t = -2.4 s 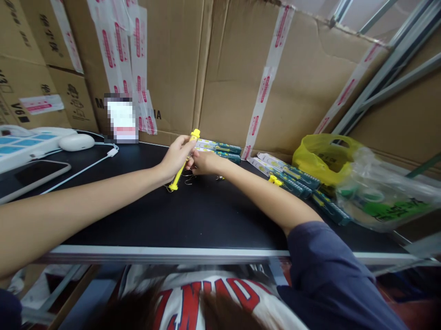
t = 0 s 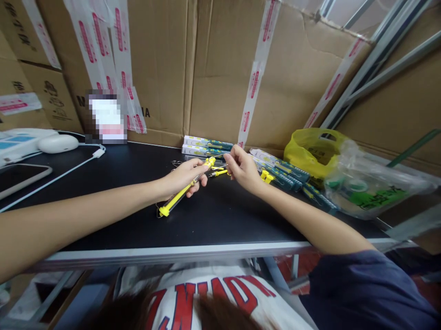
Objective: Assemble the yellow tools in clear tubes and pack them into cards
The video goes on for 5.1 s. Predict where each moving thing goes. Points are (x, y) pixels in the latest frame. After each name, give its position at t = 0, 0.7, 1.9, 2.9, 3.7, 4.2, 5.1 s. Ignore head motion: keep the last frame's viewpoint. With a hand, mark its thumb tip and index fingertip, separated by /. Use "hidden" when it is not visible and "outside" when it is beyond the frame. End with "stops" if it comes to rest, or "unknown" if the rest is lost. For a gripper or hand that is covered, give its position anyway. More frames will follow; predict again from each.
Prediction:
metal wire hanging loop: (220, 158) (215, 161) (217, 154) (216, 156) (221, 171) (223, 182) (215, 183)
left hand: (212, 165)/(206, 170) (212, 164)/(205, 173) (208, 158)/(207, 177) (208, 159)/(208, 178) (214, 166)/(211, 178) (215, 175)/(212, 186) (215, 170)/(211, 180)
right hand: (224, 155)/(232, 164) (211, 165)/(219, 172) (209, 165)/(218, 167) (213, 168)/(220, 168) (220, 164)/(217, 167) (218, 171)/(218, 173) (213, 167)/(216, 170)

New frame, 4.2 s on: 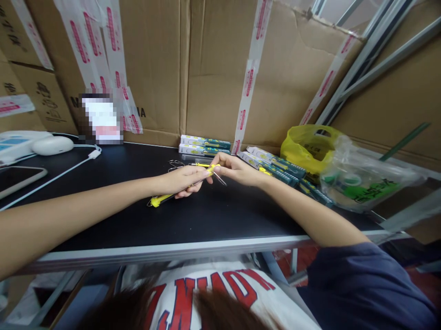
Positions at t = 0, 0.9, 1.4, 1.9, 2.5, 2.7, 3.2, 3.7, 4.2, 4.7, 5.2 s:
yellow spring scale in clear tube: (185, 186) (187, 183) (201, 172) (231, 154) (231, 160) (228, 165) (231, 158) (248, 146) (247, 146) (237, 153) (233, 159)
left hand: (211, 173)/(209, 183) (211, 168)/(208, 178) (211, 164)/(211, 172) (215, 188)/(217, 179) (215, 194)/(209, 199) (214, 194)/(208, 199) (212, 191)/(206, 195) (208, 191)/(201, 195) stops
right hand: (214, 169)/(214, 171) (209, 164)/(212, 168) (216, 154)/(215, 155) (242, 130)/(240, 135) (242, 134)/(236, 138) (236, 136)/(228, 138) (237, 132)/(233, 141) (262, 115)/(253, 130) (259, 116)/(250, 127) (251, 121)/(244, 133) (241, 129)/(237, 140)

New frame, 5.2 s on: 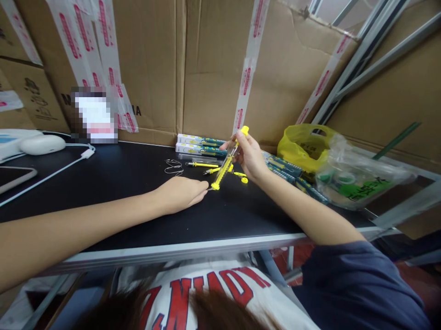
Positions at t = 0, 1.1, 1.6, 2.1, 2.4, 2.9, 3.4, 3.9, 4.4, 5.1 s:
yellow spring scale in clear tube: (230, 159) (208, 169) (210, 173) (196, 176) (194, 174) (191, 178) (183, 156) (188, 166) (188, 169) (190, 173)
long white and green carton: (279, 163) (279, 163) (276, 153) (231, 162) (234, 166) (231, 170) (245, 163) (237, 173) (236, 177) (245, 174)
left hand: (204, 191)/(198, 196) (196, 178)/(194, 174) (196, 179)/(194, 179) (199, 182)/(193, 182) (196, 175)/(188, 186) (209, 193)/(206, 171) (187, 149)/(192, 151) (202, 172)/(198, 167) (205, 179)/(206, 167) (204, 178)/(207, 171)
right hand: (238, 128)/(234, 140) (247, 137)/(246, 143) (260, 149)/(263, 145) (222, 180)/(224, 162) (221, 181)/(224, 170) (217, 180)/(220, 172) (225, 170)/(227, 155) (219, 181)/(216, 169) (215, 186)/(210, 163) (217, 178)/(219, 166)

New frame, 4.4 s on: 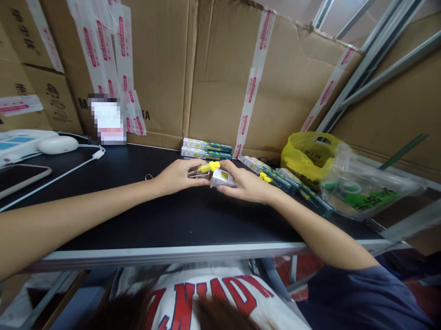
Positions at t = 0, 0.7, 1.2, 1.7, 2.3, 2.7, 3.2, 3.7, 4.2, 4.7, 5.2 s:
yellow spring scale in clear tube: (193, 172) (194, 176) (197, 186) (200, 190) (213, 171) (212, 177) (216, 176) (214, 182) (215, 180) (216, 179) (215, 183)
long white and green carton: (241, 182) (252, 180) (255, 186) (248, 194) (259, 182) (251, 188) (252, 186) (251, 192) stops
left hand: (209, 183)/(210, 171) (208, 182)/(211, 175) (207, 191)/(211, 178) (205, 195)/(217, 172) (198, 168)/(192, 170) (210, 181)/(207, 180) (213, 177)/(207, 174) (215, 187)/(211, 185) (216, 184)/(209, 182) (215, 182)/(213, 179) (210, 186)/(214, 183)
right hand: (218, 190)/(215, 167) (220, 182)/(223, 170) (217, 192)/(214, 180) (213, 192)/(209, 187) (226, 177)/(222, 169) (218, 187)/(215, 173) (217, 185)/(218, 164) (215, 190)/(213, 170) stops

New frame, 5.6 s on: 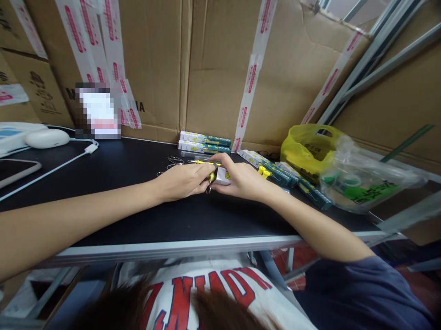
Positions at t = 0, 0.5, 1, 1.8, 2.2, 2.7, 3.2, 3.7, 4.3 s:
long white and green carton: (251, 183) (249, 183) (250, 184) (247, 185) (246, 183) (246, 181) (245, 182) stops
left hand: (205, 181)/(210, 176) (210, 180)/(210, 175) (214, 180)/(210, 178) (215, 174)/(205, 179) (213, 177)/(210, 173) (206, 180)/(209, 179) (212, 184)/(214, 183) (206, 185)/(208, 183) (211, 180)/(209, 185)
right hand: (212, 186)/(212, 162) (213, 187)/(211, 161) (216, 188)/(210, 161) (212, 190)/(209, 162) (212, 188)/(210, 159) (212, 187)/(216, 161) (212, 195)/(215, 172) stops

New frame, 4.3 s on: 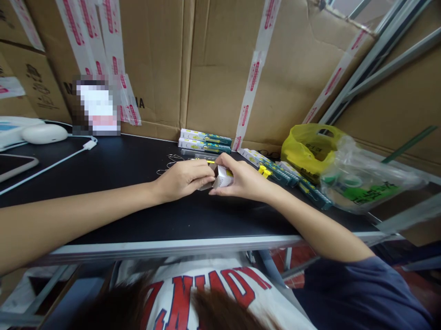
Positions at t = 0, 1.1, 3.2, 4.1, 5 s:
long white and green carton: (243, 182) (245, 191) (220, 149) (227, 156) (223, 164)
left hand: (212, 179)/(210, 184) (203, 179)/(204, 182) (220, 201)/(243, 198) (194, 157)/(194, 151) (200, 166)/(200, 165)
right hand: (210, 194)/(216, 171) (221, 192)/(219, 182) (215, 164)/(211, 147) (243, 175)/(239, 161) (239, 174)/(238, 163)

